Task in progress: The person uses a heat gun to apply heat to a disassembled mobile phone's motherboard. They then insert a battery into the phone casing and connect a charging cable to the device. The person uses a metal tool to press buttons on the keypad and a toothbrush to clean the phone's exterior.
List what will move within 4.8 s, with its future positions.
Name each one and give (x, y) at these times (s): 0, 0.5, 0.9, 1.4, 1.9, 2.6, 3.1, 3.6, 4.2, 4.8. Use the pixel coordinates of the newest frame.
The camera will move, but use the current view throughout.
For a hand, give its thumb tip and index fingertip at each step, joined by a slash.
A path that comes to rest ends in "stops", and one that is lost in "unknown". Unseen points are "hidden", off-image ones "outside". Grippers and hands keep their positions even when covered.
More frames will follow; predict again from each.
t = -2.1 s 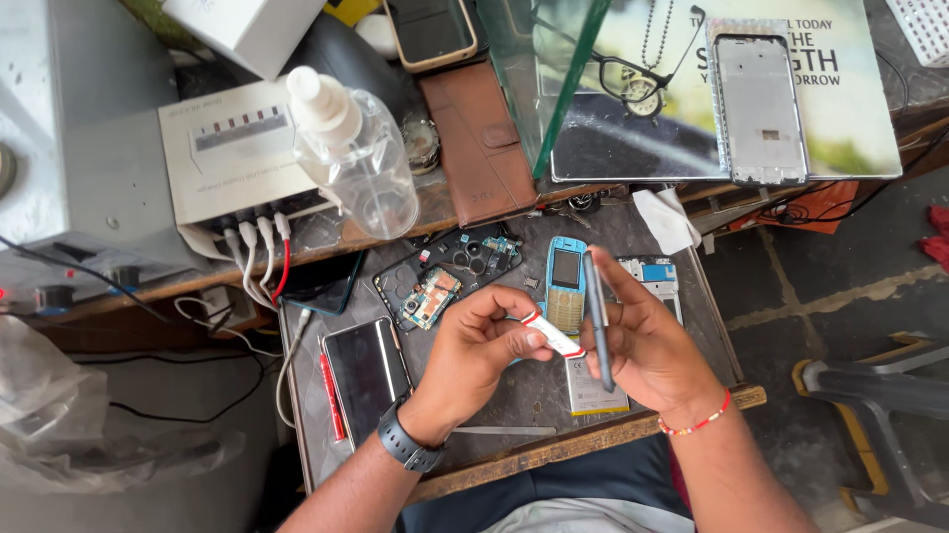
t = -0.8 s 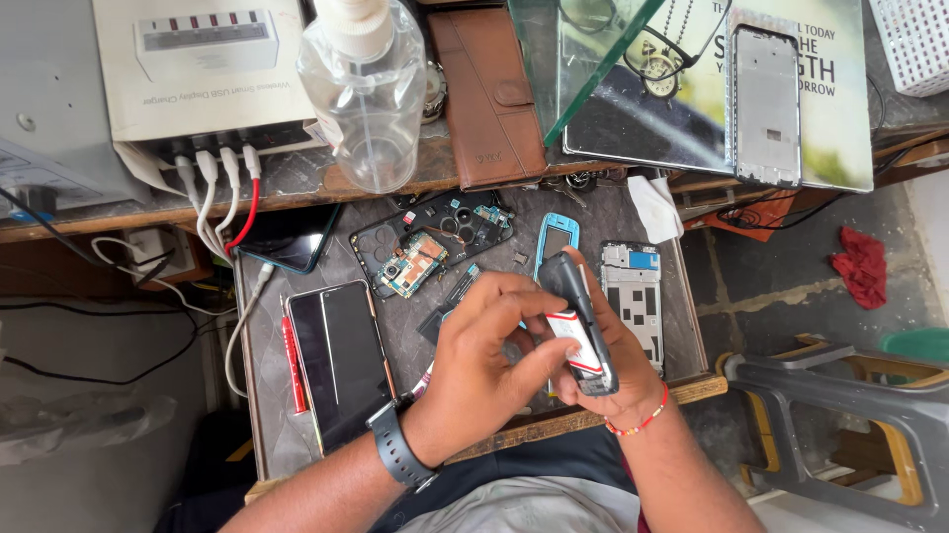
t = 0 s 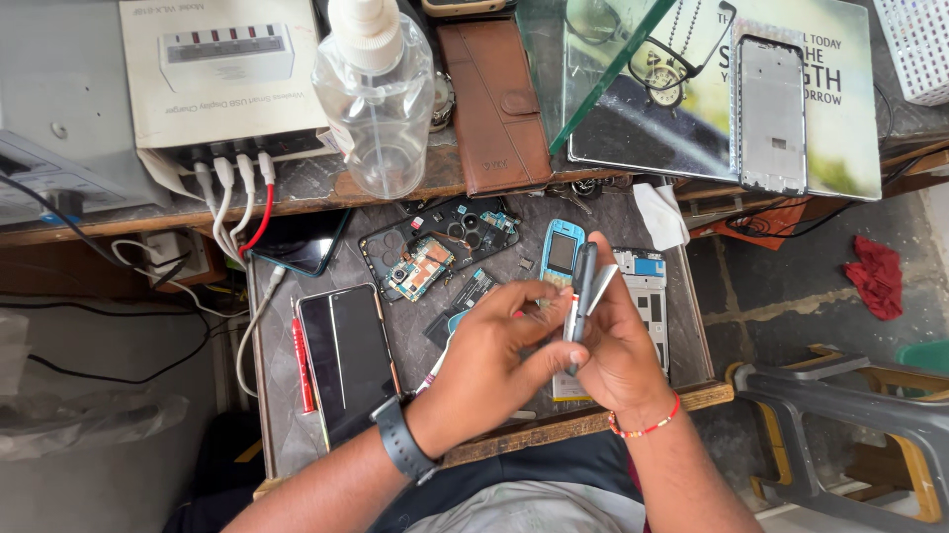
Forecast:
black keypad phone without front cover: (580, 308) (556, 298) (542, 295) (553, 268) (549, 266) (545, 273) (544, 271) (547, 267) (553, 281) (580, 270)
white charging cable: (242, 352) (242, 352) (242, 352) hidden hidden (225, 331) (223, 338) (228, 336) (355, 365) (236, 449)
dark smartphone with teal edge: (301, 241) (301, 241) (301, 241) (301, 241) (301, 241) (275, 264) stops
white keypad dome sheet: hidden (547, 332) (539, 327) (546, 302) (541, 298) (539, 304) (538, 302) (540, 299) (544, 310) (564, 293)
left hand: (578, 357)/(569, 303) (539, 302)/(553, 299) (518, 305)/(515, 291) (255, 307)/(247, 292) (245, 302)/(212, 285) (225, 336)/(212, 319) (235, 327)/(223, 318) (233, 337)/(219, 327) (359, 389)/(356, 368) (541, 348)/(540, 331)
right hand: (576, 320)/(593, 241) (560, 318)/(553, 272) (553, 309)/(535, 286) (563, 286)/(546, 265) (557, 284)/(543, 264) (556, 289)/(541, 271) (555, 287)/(539, 266) (556, 284)/(541, 262) (560, 305)/(543, 267) (586, 286)/(569, 260)

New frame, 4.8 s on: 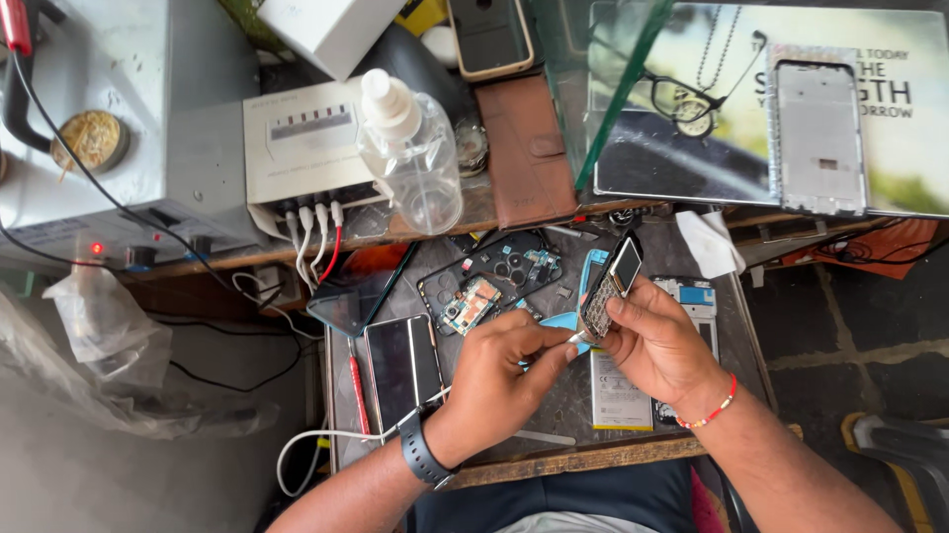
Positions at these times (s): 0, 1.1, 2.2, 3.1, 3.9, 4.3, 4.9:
black keypad phone without front cover: (611, 287) (610, 294) (590, 297) (596, 289) stops
white charging cable: (319, 434) (305, 431) (276, 446) stops
white keypad dome sheet: (598, 309) (585, 315) (570, 318) (573, 311) stops
left hand: (568, 355)/(567, 340) (552, 352)/(549, 346) (537, 352)/(533, 347) (538, 350)/(535, 338) stops
right hand: (616, 301)/(601, 279) (596, 315)/(597, 285) (578, 318)/(575, 288) (582, 311)/(576, 290) stops

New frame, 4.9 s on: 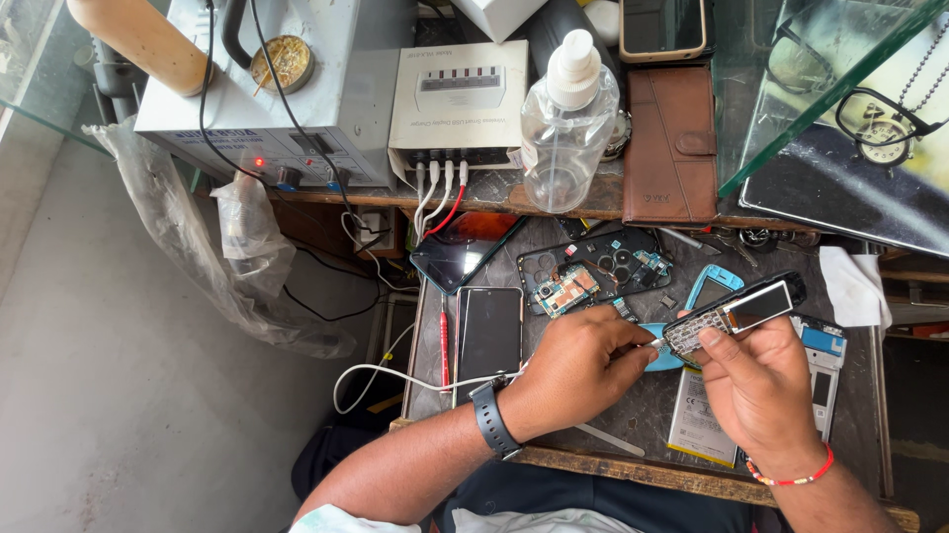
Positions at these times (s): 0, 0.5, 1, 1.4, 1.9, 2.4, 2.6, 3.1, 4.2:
black keypad phone without front cover: (731, 315) (740, 312) (740, 314) (740, 315) (727, 322) (722, 321) (713, 321) (700, 319) (715, 324)
white charging cable: (372, 367) (377, 364) (376, 367) (377, 366) (401, 367) (406, 368) (408, 369) (401, 363) (401, 363)
white keypad dome sheet: (697, 332) (704, 329) (704, 332) (704, 333) (692, 335) (689, 335) (681, 335) (670, 336) (691, 339)
right hand: (707, 333)/(705, 312) (721, 328)/(708, 314) (722, 329)/(709, 320) (721, 329)/(713, 319) (716, 347)/(719, 304) (717, 346)/(716, 306) (711, 346)/(704, 313) (700, 343)/(691, 314) (716, 350)/(755, 278)

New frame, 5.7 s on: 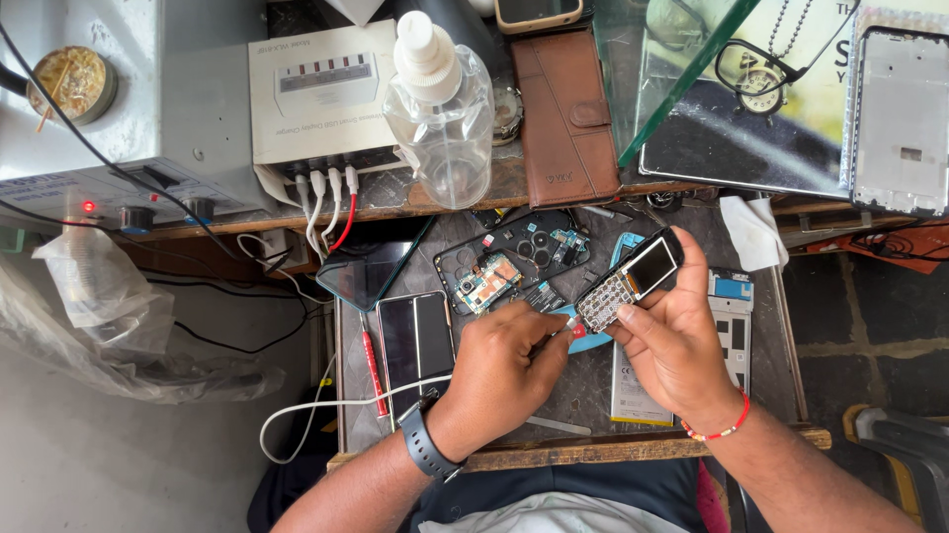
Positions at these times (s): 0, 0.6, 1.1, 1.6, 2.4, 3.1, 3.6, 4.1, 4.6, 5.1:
white charging cable: (311, 404) (339, 399) (344, 393) (348, 390) (354, 389) (363, 385) (352, 387) (350, 388) (353, 388) (368, 391)

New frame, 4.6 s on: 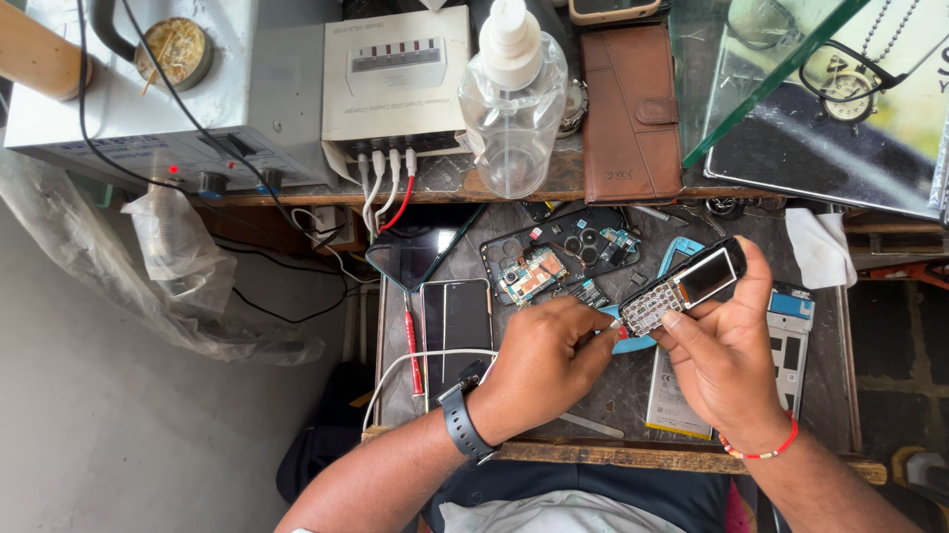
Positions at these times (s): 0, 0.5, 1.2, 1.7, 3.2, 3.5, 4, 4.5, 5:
black keypad phone without front cover: (681, 289) (674, 295) (668, 300) (660, 299) (655, 296) (652, 298) (651, 301) (648, 303) (644, 306)
white keypad dome sheet: (649, 309) (645, 312) (640, 318) (635, 315) (629, 311) (628, 312) (629, 316) (627, 320) (624, 326)
left hand: (612, 338)/(607, 331) (614, 339)/(607, 314) (625, 350)/(631, 322) (629, 358)/(634, 331) (593, 353)/(617, 335) (590, 355)/(615, 335) (596, 359)/(618, 338) (599, 349)/(612, 338) (601, 332)/(604, 328)
right hand: (671, 317)/(729, 237) (668, 321)/(733, 242) (661, 330)/(725, 244) (652, 333)/(714, 249) (645, 331)/(695, 248) (640, 336)/(692, 248) (619, 365)/(699, 248) (621, 365)/(689, 247) (620, 368)/(682, 249)

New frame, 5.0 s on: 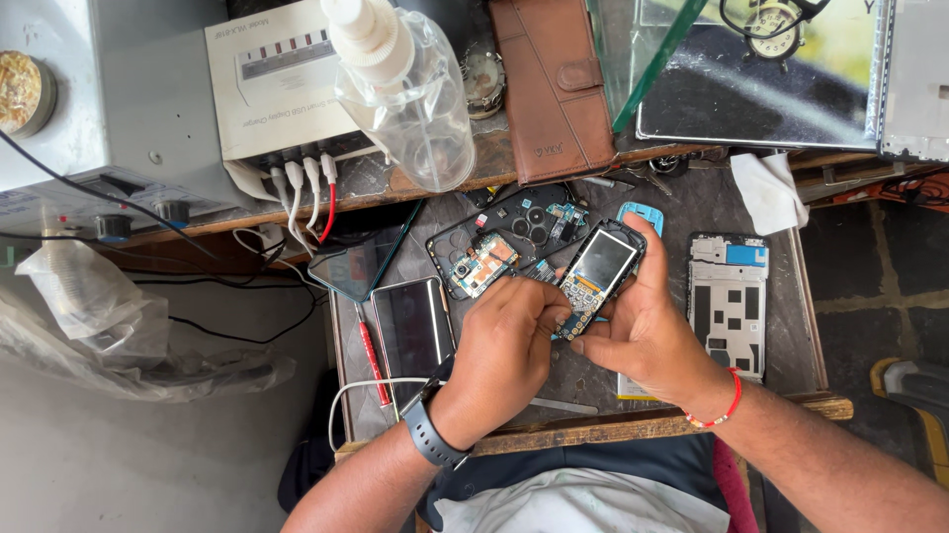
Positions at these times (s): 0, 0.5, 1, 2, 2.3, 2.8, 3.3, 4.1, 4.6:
black keypad phone without front cover: (596, 278) (587, 287) (585, 291) (591, 291) (592, 291) (603, 286) (583, 317) (604, 286) (617, 287)
white charging cable: (354, 385) (350, 399) (353, 400) (351, 399) (351, 398) (350, 401) (470, 439) (325, 439) (349, 428)
white keypad dome sheet: (577, 303) (569, 316) (554, 297) (515, 281) (514, 274) (525, 263) (568, 177) hidden hidden
left hand: (554, 314)/(555, 311) (555, 307)/(553, 306) (532, 285)/(532, 291) (480, 263)/(490, 266) (476, 259)/(488, 262) (485, 254)/(496, 251) (538, 167)/(535, 170) (678, 143)/(670, 67) (572, 337)/(564, 302)
right hand: (581, 345)/(626, 212) (576, 350)/(608, 219) (577, 342)/(603, 221) (595, 332)/(624, 222) (597, 330)/(636, 217) (606, 328)/(653, 208) (584, 353)/(626, 240) (603, 324)/(655, 207) (612, 321)/(659, 208)

